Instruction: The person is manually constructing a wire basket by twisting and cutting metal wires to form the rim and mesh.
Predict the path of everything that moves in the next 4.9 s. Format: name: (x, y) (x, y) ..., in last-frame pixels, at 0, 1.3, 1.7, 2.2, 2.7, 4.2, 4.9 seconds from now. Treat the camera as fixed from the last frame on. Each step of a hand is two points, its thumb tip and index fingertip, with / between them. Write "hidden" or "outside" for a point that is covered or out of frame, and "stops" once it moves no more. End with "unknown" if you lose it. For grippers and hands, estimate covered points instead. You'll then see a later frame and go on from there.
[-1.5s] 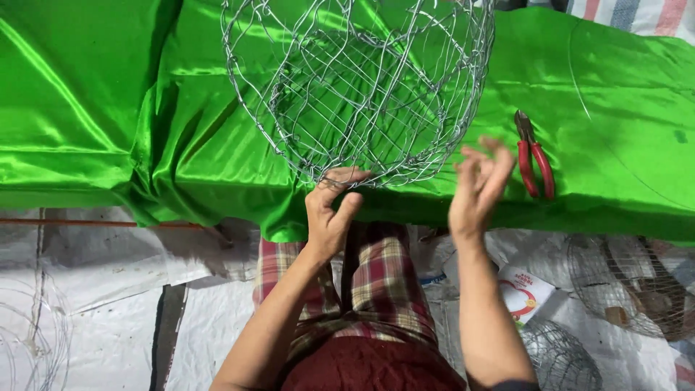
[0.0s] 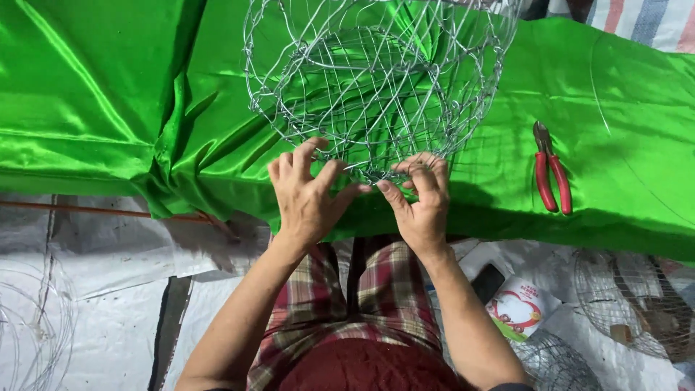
silver wire basket: (375, 78) (375, 61) (366, 56) (347, 53) (347, 53) (347, 53) (344, 62)
left hand: (370, 181)/(343, 164) (240, 123)/(221, 96) (241, 84)/(229, 52) (238, 106)/(226, 82) (304, 151)/(296, 112) (272, 149)/(264, 139) (318, 155)/(316, 142)
right hand: (378, 178)/(393, 163) (490, 135)/(499, 118) (460, 93)/(474, 68) (453, 130)/(482, 107) (380, 184)/(410, 155) (400, 174)/(410, 162) (322, 141)/(345, 140)

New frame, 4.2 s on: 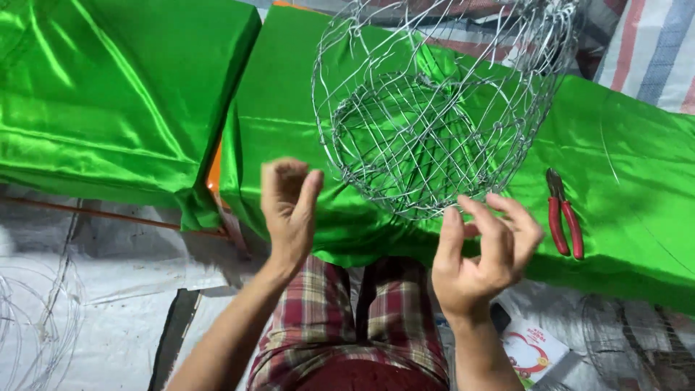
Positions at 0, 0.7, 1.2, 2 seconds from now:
silver wire basket: (434, 106) (417, 102) (421, 102) (429, 114)
left hand: (323, 168)/(315, 159) (356, 177)/(353, 164) (377, 179)/(366, 178) (357, 175)/(355, 160)
right hand: (444, 200)/(456, 190) (372, 165)/(392, 165) (371, 169)/(413, 171) (407, 184)/(448, 165)

